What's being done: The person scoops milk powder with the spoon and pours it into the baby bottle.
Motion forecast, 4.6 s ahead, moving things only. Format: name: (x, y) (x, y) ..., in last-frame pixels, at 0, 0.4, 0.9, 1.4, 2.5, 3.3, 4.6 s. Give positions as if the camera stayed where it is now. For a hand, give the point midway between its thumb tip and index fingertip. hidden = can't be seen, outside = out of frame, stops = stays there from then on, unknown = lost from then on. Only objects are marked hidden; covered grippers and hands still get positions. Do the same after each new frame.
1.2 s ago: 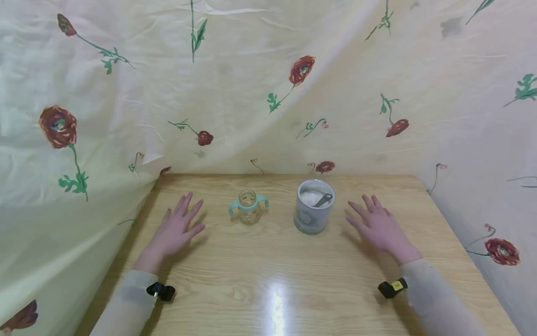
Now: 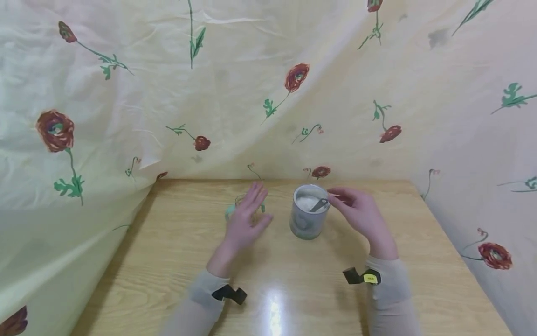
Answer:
metal measuring spoon: (318, 205) (317, 206) (317, 206) (314, 203) (307, 207) (318, 207) (321, 200)
left hand: (278, 201) (306, 199) (315, 200) stops
right hand: (337, 194) (332, 197) (330, 200) (325, 198) (314, 202) (337, 199) (345, 201)

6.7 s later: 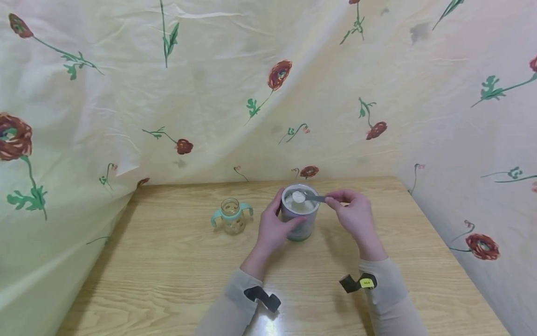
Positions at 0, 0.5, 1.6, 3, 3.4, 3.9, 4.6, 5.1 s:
metal measuring spoon: (310, 198) (312, 199) (310, 195) (274, 189) (245, 192) (238, 194) (238, 198) (238, 201)
left hand: (304, 201) (304, 201) (302, 202) (231, 204) (232, 206) (237, 210) stops
right hand: (336, 198) (335, 197) (334, 195) (301, 194) (273, 198) (264, 201) (261, 203) (261, 205)

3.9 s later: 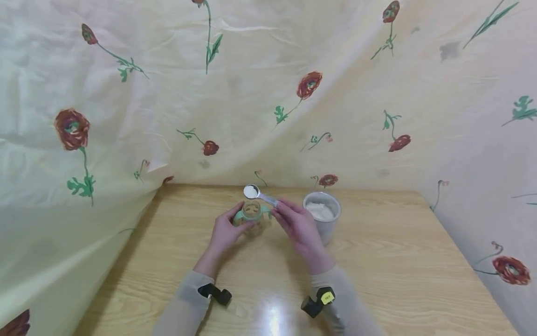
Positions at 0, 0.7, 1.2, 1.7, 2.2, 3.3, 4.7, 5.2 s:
metal measuring spoon: (263, 196) (261, 199) (261, 203) (261, 205) (261, 207) (260, 210) stops
right hand: (287, 204) (283, 206) (283, 208) (282, 208) (281, 208) (279, 212) stops

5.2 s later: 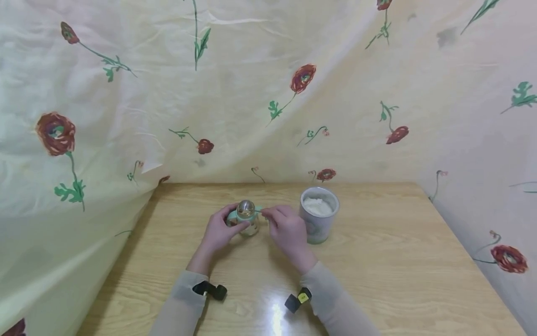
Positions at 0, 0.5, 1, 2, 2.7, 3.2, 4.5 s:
metal measuring spoon: (255, 210) (254, 210) (256, 207) (282, 192) (315, 189) (327, 199) (319, 211)
left hand: (255, 213) (255, 214) (254, 213) (253, 206) (274, 200) (310, 203) (324, 207)
right hand: (274, 213) (271, 213) (275, 210) (303, 194) (338, 190) (346, 199) (331, 209)

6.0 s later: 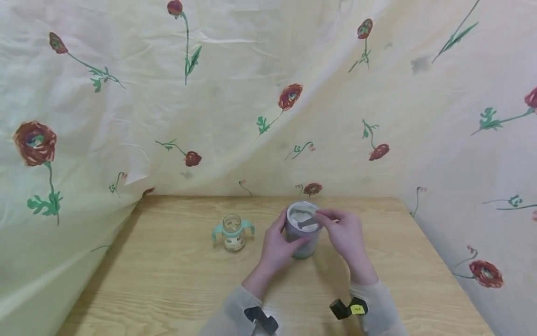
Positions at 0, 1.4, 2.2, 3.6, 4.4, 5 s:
metal measuring spoon: (308, 222) (316, 220) stops
right hand: (325, 214) (336, 211) (338, 212) stops

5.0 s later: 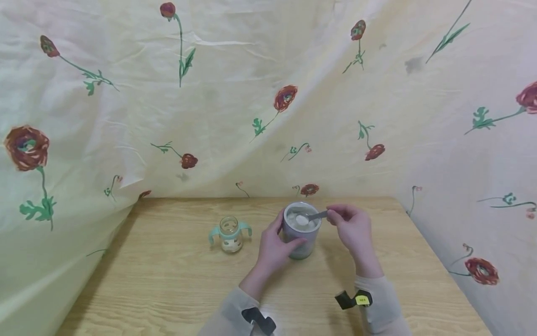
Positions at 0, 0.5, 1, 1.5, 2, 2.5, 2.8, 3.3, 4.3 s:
metal measuring spoon: (314, 217) (314, 216) (314, 217) (315, 215) (315, 212) (316, 212) (316, 211) (315, 210) (309, 206)
left hand: (306, 222) (306, 222) (306, 222) (306, 220) (308, 217) (303, 217) (304, 217) (296, 215) (241, 213)

